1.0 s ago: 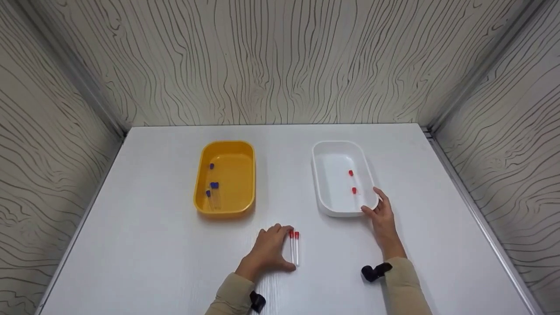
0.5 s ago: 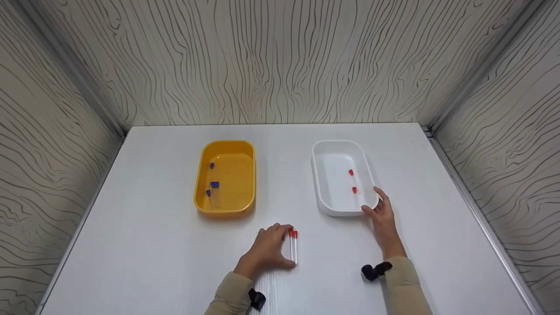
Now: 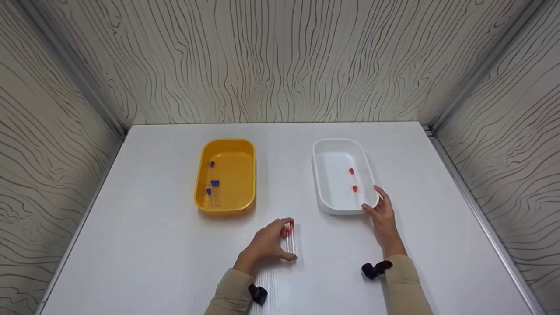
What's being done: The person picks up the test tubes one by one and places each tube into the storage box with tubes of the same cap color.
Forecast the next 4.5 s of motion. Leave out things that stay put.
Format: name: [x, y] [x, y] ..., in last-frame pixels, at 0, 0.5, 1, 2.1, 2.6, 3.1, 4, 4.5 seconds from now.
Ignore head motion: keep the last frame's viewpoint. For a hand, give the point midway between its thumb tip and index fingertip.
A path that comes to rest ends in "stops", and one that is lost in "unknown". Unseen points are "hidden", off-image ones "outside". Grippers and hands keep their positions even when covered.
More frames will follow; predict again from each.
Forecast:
clear test tube with red cap: [292, 239] [298, 225] [310, 207] [320, 189] [318, 190] [342, 198] stops
left hand: [302, 246] [308, 232] [320, 214] [328, 196] [326, 196] [323, 201] [308, 222] [302, 237]

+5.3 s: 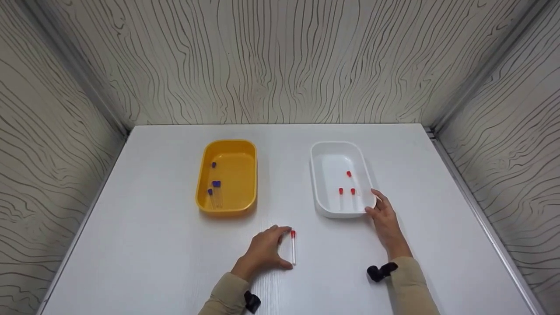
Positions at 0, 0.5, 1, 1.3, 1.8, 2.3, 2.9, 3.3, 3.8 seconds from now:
clear test tube with red cap: [294, 248] [294, 248] [294, 246] [293, 242] [297, 230] [306, 214] [316, 199] [318, 192] [321, 189]
left hand: [299, 255] [301, 255] [300, 252] [300, 249] [304, 237] [314, 222] [323, 206] [326, 200] [328, 196]

